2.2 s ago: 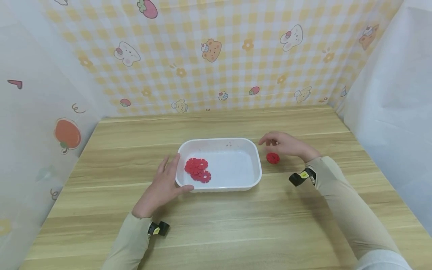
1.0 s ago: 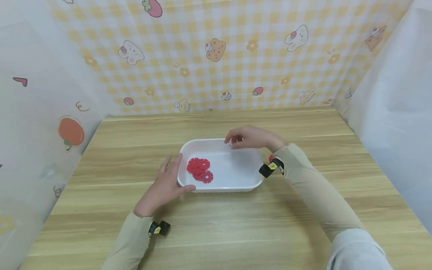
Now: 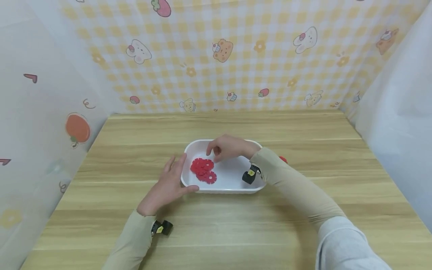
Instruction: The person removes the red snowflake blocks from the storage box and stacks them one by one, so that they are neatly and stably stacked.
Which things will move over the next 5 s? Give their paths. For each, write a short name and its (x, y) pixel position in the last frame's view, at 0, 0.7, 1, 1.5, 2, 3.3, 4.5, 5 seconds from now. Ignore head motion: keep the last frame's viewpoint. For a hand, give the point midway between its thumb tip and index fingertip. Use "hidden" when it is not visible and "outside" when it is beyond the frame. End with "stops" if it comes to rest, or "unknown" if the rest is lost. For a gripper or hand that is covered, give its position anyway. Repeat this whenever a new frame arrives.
red snowflake block: (208, 165) (208, 165) (208, 163) (208, 161) (212, 159) (229, 154) (268, 151) (278, 157)
right hand: (207, 160) (202, 168) (202, 167) (203, 167) (207, 164) (224, 158) (264, 153) (275, 158)

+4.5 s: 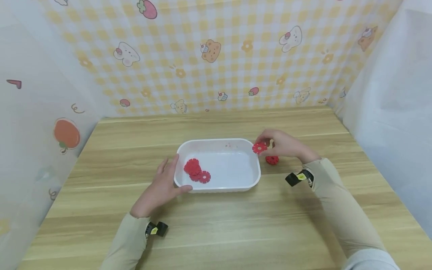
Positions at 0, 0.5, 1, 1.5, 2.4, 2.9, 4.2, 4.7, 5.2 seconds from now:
red snowflake block: (259, 148) (269, 154) (272, 156) stops
right hand: (255, 151) (266, 155) (269, 158) (270, 160) (269, 158) (268, 154) (249, 145) (232, 148) (218, 151)

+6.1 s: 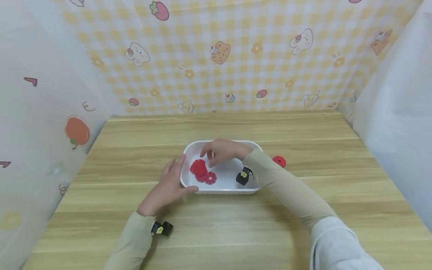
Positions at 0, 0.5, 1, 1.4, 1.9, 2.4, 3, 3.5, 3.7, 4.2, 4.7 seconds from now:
red snowflake block: (199, 164) (199, 164) (199, 164) (200, 163) (204, 160) (209, 158) (220, 154) (227, 153) (230, 151) (240, 149) (251, 147)
right hand: (201, 163) (197, 165) (196, 168) (195, 169) (199, 165) (204, 161) (216, 157) (223, 155) (226, 153) (237, 151) (248, 149)

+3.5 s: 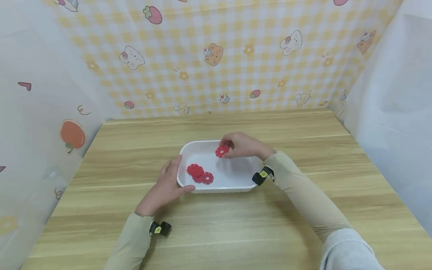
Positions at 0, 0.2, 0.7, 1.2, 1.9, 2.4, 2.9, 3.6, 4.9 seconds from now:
red snowflake block: (222, 151) (225, 150) (235, 148) (246, 146) (265, 149) (272, 155) (274, 158) stops
right hand: (219, 154) (222, 152) (232, 150) (243, 148) (264, 150) (272, 157) (273, 159) (273, 160) (272, 150)

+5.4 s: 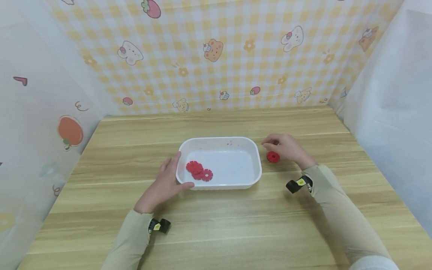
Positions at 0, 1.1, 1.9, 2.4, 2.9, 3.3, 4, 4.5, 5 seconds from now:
red snowflake block: (192, 167) (192, 167) (192, 167) (192, 167) (192, 167) (192, 167) (195, 162) (199, 159) (208, 154)
right hand: (262, 145) (244, 143) (219, 146) (203, 154) (190, 164) (188, 168) (190, 167) (196, 163) (205, 158)

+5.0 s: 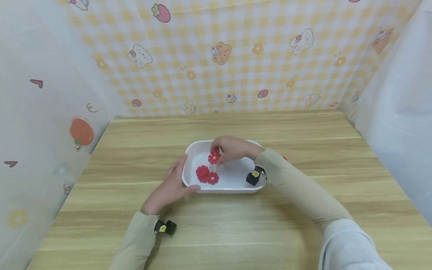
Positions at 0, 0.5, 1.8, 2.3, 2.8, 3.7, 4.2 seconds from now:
red snowflake block: (214, 157) (226, 153) (253, 148) (268, 148) (281, 154) (281, 159) (281, 159)
right hand: (211, 160) (223, 156) (251, 150) (266, 150) (280, 156) (279, 161) (279, 161)

